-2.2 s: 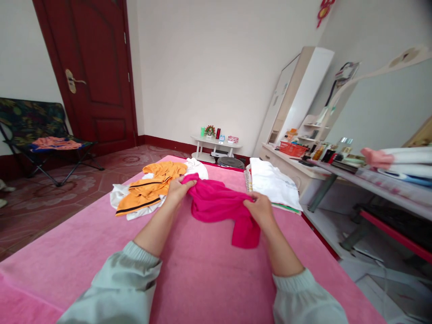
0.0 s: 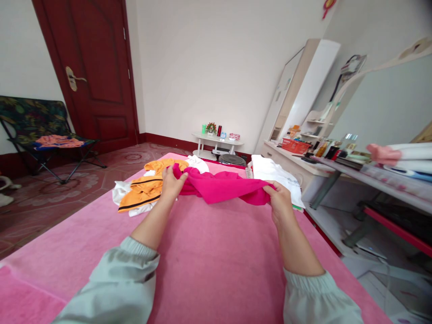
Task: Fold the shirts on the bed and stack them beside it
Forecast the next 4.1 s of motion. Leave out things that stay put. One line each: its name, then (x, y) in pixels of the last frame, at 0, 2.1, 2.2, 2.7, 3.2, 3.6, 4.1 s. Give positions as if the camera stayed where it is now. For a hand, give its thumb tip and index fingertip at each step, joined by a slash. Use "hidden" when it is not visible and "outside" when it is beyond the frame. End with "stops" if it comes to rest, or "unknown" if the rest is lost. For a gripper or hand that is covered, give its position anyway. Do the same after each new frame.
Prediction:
magenta polo shirt: (221, 187) (212, 219) (212, 219) (210, 213) (211, 247) (210, 242) (207, 243)
left hand: (186, 172)/(179, 167) (178, 229)/(187, 228) (185, 184)/(188, 180) (180, 174)/(184, 173) (173, 212)/(181, 206) (183, 208)/(181, 206) unknown
right hand: (262, 185)/(262, 182) (269, 261)/(250, 252) (246, 202)/(240, 196) (248, 176)/(245, 173) (278, 231)/(262, 222) (288, 204)/(286, 205) (275, 203)/(279, 210)

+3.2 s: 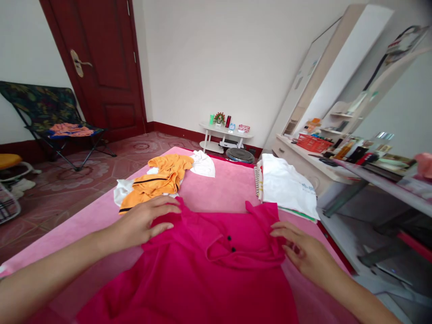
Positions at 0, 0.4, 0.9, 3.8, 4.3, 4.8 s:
magenta polo shirt: (213, 265) (211, 264) (208, 263) (206, 217) (210, 218) (212, 217)
left hand: (172, 224)/(181, 216) (183, 222)/(181, 219) unknown
right hand: (290, 251)/(271, 238) (305, 225)/(302, 224) (290, 227)/(295, 233) (245, 177)/(247, 171) (245, 176)/(254, 169) (242, 176)/(250, 168)

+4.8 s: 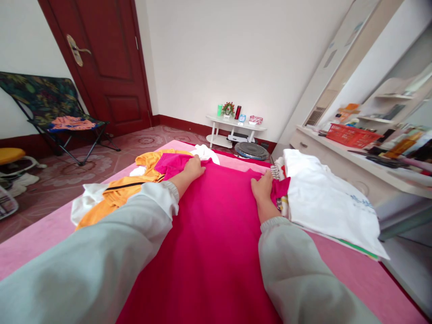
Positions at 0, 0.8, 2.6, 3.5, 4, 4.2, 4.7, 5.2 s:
magenta polo shirt: (215, 234) (211, 244) (211, 244) (211, 244) (211, 244) (211, 244) (211, 244) (196, 236)
left hand: (205, 167)/(200, 157) (184, 254)/(195, 226) outside/(104, 287) (221, 225)/(216, 203) (217, 222)/(215, 203) (210, 216)/(210, 199) (199, 206)/(197, 191) (172, 162)/(160, 170)
right hand: (255, 179)/(267, 168) (244, 183)/(251, 176) unknown

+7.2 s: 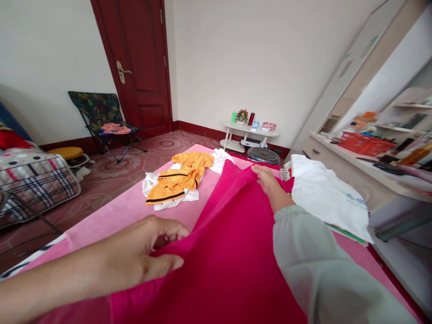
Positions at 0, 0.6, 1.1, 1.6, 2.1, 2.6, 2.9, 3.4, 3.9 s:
magenta polo shirt: (229, 238) (243, 223) (241, 216) (241, 214) (239, 213) (236, 213) (237, 214) (240, 218) (240, 218)
left hand: (185, 261)/(184, 249) (241, 205)/(242, 188) (237, 203)/(233, 190) stops
right hand: (251, 167)/(251, 166) (251, 182)/(254, 176) (258, 174)/(266, 170) (245, 171)/(242, 166) (231, 165)/(240, 156) (231, 166)/(227, 159) (228, 169)/(226, 168) (234, 172)/(235, 164) (240, 217)/(239, 201)

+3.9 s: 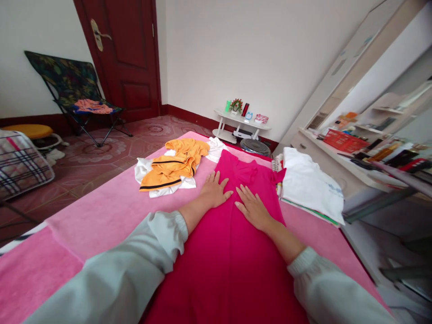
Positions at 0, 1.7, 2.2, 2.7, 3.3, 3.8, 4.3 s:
magenta polo shirt: (233, 229) (238, 210) (235, 200) (228, 198) (229, 228) (231, 217) (238, 205)
left hand: (233, 192)/(228, 179) (256, 239)/(266, 243) (256, 245)/(257, 242) (255, 233)/(258, 233) (244, 209)/(242, 208) (234, 196)/(235, 192) (252, 170)/(246, 167)
right hand: (236, 205)/(235, 190) (274, 229)/(269, 222) (276, 168)/(277, 173) (235, 160)/(232, 159) (264, 278)/(260, 256) (214, 311)/(203, 286) (220, 261)/(214, 252)

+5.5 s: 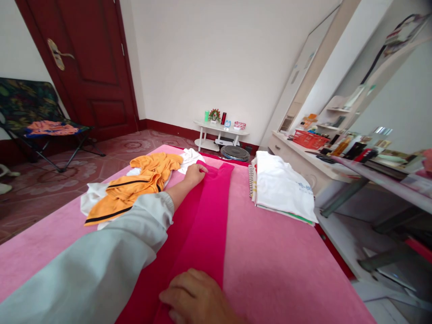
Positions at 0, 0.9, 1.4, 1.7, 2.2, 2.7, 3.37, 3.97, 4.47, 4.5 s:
magenta polo shirt: (201, 225) (201, 211) (199, 208) (199, 206) (198, 219) (198, 219) (198, 219) (184, 267) (203, 220) (204, 214)
left hand: (202, 173)/(207, 171) (204, 183)/(206, 180) (203, 183)/(207, 178) (206, 180)/(206, 177) (208, 180)/(206, 180) (200, 192)/(204, 181) (129, 276)/(151, 274) outside (181, 198)/(181, 195) (183, 193)/(183, 191)
right hand: (167, 308)/(162, 298) (210, 168)/(208, 163) (212, 163)/(210, 161) (216, 166)/(217, 158) (221, 176)/(225, 171) (225, 193)/(231, 185) outside/(200, 309) outside (225, 196)/(219, 198) (226, 193)/(221, 196)

